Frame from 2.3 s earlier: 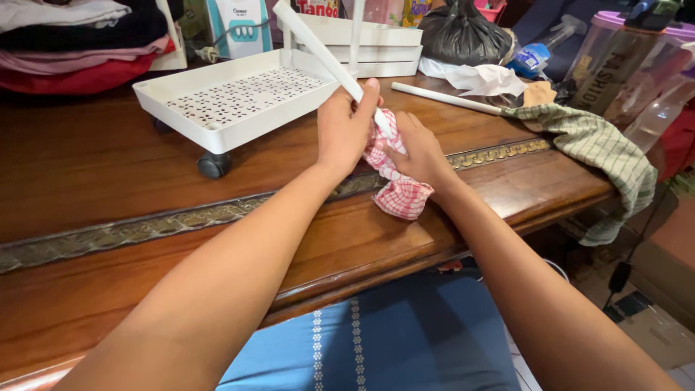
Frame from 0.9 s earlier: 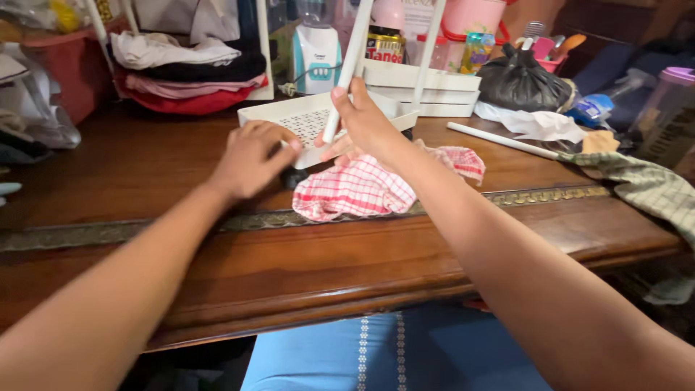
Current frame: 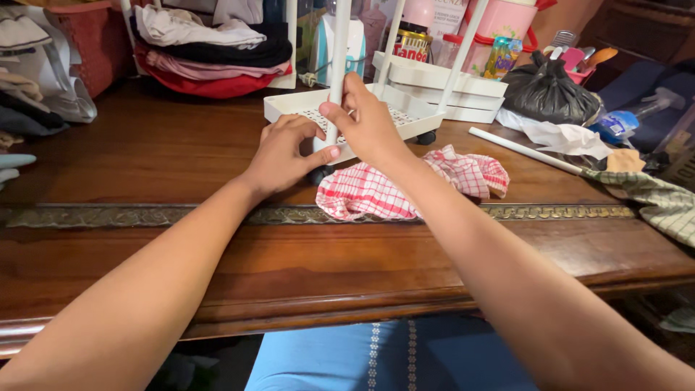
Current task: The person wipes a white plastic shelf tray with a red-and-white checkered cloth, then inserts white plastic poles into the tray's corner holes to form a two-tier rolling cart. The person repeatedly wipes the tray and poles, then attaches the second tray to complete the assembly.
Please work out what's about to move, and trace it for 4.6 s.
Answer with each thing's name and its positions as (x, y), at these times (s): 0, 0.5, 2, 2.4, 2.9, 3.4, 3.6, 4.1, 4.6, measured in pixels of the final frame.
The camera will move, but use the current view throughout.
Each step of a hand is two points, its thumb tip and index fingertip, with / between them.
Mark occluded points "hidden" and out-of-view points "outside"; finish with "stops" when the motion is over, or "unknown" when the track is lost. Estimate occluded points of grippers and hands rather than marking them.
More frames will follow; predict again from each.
red-and-white checkered cloth: (396, 187) (396, 187) (411, 190) (520, 194) (517, 192) (508, 181) (515, 183) (515, 173) (533, 186)
white plastic pole: (340, 56) (337, 36) (409, 57) (540, 78) (551, 88) (518, 69) (530, 70) stops
white wheeled cart base: (353, 119) (345, 121) (339, 117) (387, 124) (390, 136) (373, 114) (381, 121) stops
left hand: (335, 157)/(320, 142) (332, 155)/(316, 141) (383, 165)/(355, 153) (464, 165)/(437, 161) (472, 157)/(471, 153) (471, 134)/(459, 105) (498, 139)/(496, 85) (510, 184)/(506, 162) (520, 153)/(514, 144)
right hand: (323, 107)/(339, 100) (313, 92)/(316, 85) (397, 184)/(412, 160) (515, 203)/(514, 179) (525, 177)/(526, 177) (515, 165)/(536, 151) (511, 166)/(528, 130) (503, 155)/(522, 143) (534, 165)/(552, 156)

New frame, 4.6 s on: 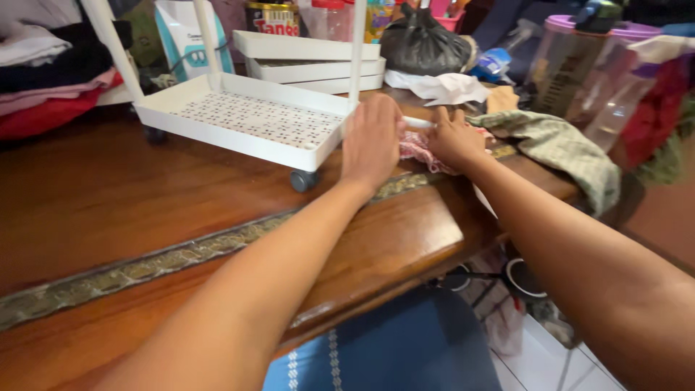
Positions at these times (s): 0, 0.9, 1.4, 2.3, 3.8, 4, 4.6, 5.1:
red-and-white checkered cloth: (430, 149) (453, 127) (388, 169) (394, 212) (410, 200) stops
white plastic pole: (424, 124) (421, 160) (424, 141) (372, 103) (365, 46) (354, 46) (308, 41) (306, 29)
left hand: (403, 124)/(396, 115) (384, 171)/(370, 192) (377, 166)/(359, 193) (388, 128)/(378, 137) (280, 92)/(273, 108) (266, 125)/(266, 129) (317, 181)/(289, 148) (313, 177)/(288, 150)
right hand: (425, 128)/(439, 115) (490, 99)/(485, 105) (413, 130)/(405, 130) (382, 166)/(384, 153) (346, 94)/(342, 93) (329, 84)/(325, 88) (294, 107)/(300, 82) (281, 121)/(294, 122)

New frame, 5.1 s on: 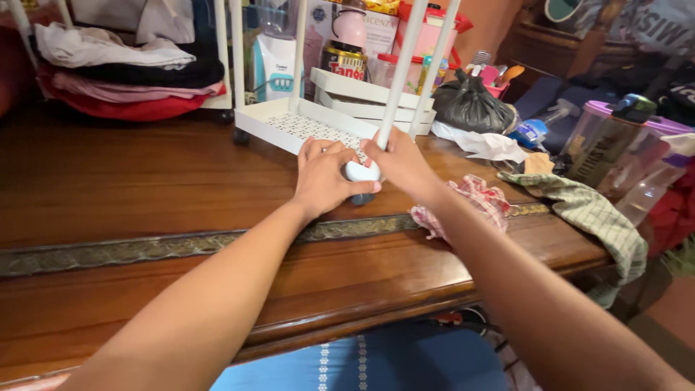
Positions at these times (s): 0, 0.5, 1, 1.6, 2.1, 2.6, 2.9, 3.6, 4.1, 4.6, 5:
red-and-white checkered cloth: (467, 206) (467, 206) (467, 206) (467, 206) (478, 220) (486, 241) (473, 239) (499, 235) stops
white plastic pole: (437, 63) (437, 63) (437, 63) (437, 63) (437, 63) (437, 63) (437, 63) (405, 78) (391, 63) (393, 44) (409, 43)
white plastic pole: (399, 81) (394, 81) (398, 68) (395, 76) (402, 102) (402, 102) (402, 102) (404, 91) (413, 87) (426, 97) (445, 151)
white wheeled cart base: (320, 133) (318, 134) (320, 130) (315, 131) (330, 141) (330, 141) (330, 141) (300, 141) (298, 136) (291, 129) (286, 125)
left hand: (376, 192)/(358, 168) (375, 188)/(356, 172) (374, 186)/(354, 169) (369, 183)/(351, 159) (468, 214)/(469, 185) (484, 224)/(472, 224) (471, 236)/(465, 226) (319, 177)/(302, 157) (223, 103)/(156, 81) (186, 136)/(185, 116) (178, 190)/(189, 179)
right hand: (359, 144)/(367, 146) (373, 105)/(370, 106) (370, 101)/(361, 102) (376, 100)/(364, 107) (477, 198)/(484, 200) (491, 192)/(488, 207) (483, 192)/(487, 201) (365, 161)/(368, 157) (370, 164)/(373, 159) (374, 162)/(381, 141) (385, 163)/(380, 160)

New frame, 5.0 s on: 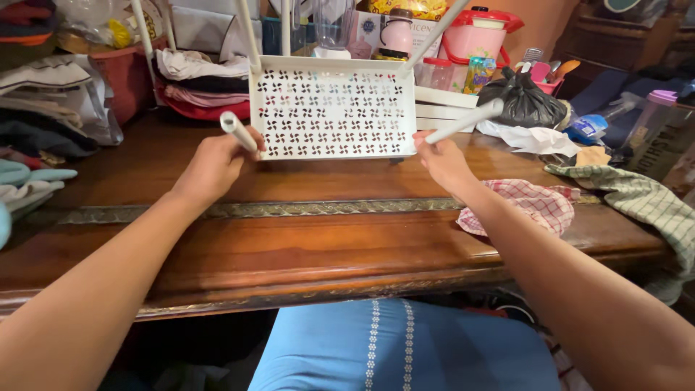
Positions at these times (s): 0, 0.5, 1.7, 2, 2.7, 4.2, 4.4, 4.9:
white plastic pole: (437, 33) (423, 56) (384, 96) (383, 92) (375, 60) (383, 60) stops
white plastic pole: (465, 122) (421, 175) (368, 202) (368, 188) (364, 139) stops
white wheeled cart base: (332, 111) (304, 113) (294, 108) (294, 102) (281, 82) (304, 82) stops
white perforated shelf tray: (440, 97) (440, 97) (440, 97) (440, 97) (440, 97) (441, 68) (462, 81) (475, 134)
bunch of white plastic poles: hidden hidden hidden hidden hidden (426, 70) (449, 83) (463, 132)
left hand: (249, 158)/(257, 149) (220, 178)/(229, 176) (370, 214)/(375, 206) (376, 207)/(374, 202) (383, 150)/(378, 145) (366, 106)/(357, 104) (366, 102)/(361, 97) (426, 132)/(423, 126)
right hand: (419, 146)/(416, 144) (395, 181)/(388, 159) (373, 186)/(358, 166) (394, 182)/(385, 168) (435, 146)/(429, 141) (430, 90)/(432, 79) (449, 109)/(449, 97) (458, 171)/(458, 160)

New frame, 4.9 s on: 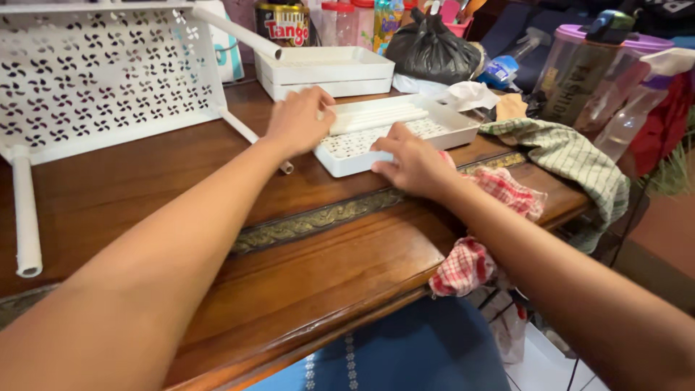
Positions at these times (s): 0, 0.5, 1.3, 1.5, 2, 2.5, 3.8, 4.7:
red-and-white checkered cloth: (483, 223) (483, 223) (483, 223) (483, 223) (483, 223) (483, 223) (483, 223) (444, 213)
white perforated shelf tray: (389, 130) (387, 129) (367, 125) (367, 125) (376, 132) (380, 114) (385, 91) (424, 126)
bunch of white plastic poles: (375, 116) (392, 113) (509, 73) (529, 90) (520, 143) (494, 145) (594, 273) (594, 273)
left hand: (330, 117)/(325, 107) (362, 136)/(327, 116) (447, 121)/(413, 93) (460, 160)/(443, 137) (395, 176)/(384, 158) (381, 162)/(386, 156) (290, 98)/(305, 116) (315, 119)/(334, 134)
right hand: (376, 167)/(374, 153) (388, 155)/(384, 154) (420, 82)/(426, 85) (457, 109)/(466, 104) (490, 157)/(505, 145) (463, 151)/(489, 149) (487, 147)/(491, 145) (405, 196)/(382, 171)

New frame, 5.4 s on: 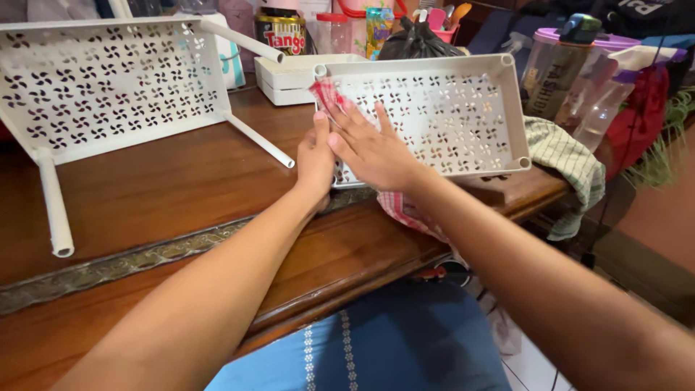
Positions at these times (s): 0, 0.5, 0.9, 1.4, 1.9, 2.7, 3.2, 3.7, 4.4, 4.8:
red-and-white checkered cloth: (380, 174) (417, 185) (476, 180) (473, 185) (382, 192) (497, 204) (491, 220) (531, 192) (431, 125) (363, 158)
white perforated shelf tray: (421, 119) (423, 117) (423, 124) (422, 115) (434, 107) (433, 133) (419, 126) (429, 115) (433, 109) (401, 114)
left hand: (317, 114)/(337, 131) (321, 112)/(341, 131) (325, 113)/(345, 132) (319, 111)/(341, 129) (312, 112)/(336, 116) (330, 113)/(354, 128) (316, 106)/(340, 128) (313, 91)/(348, 111) (301, 53)/(327, 89) (302, 82)/(341, 98)
right hand: (332, 142)/(330, 109) (376, 128)/(373, 95) (468, 108)/(499, 78) (459, 116)/(495, 87) (320, 154)/(324, 125) (472, 143)/(481, 109) (464, 174)/(497, 160) (512, 110)/(541, 118) (438, 16)/(437, 1) (334, 137)/(323, 88)

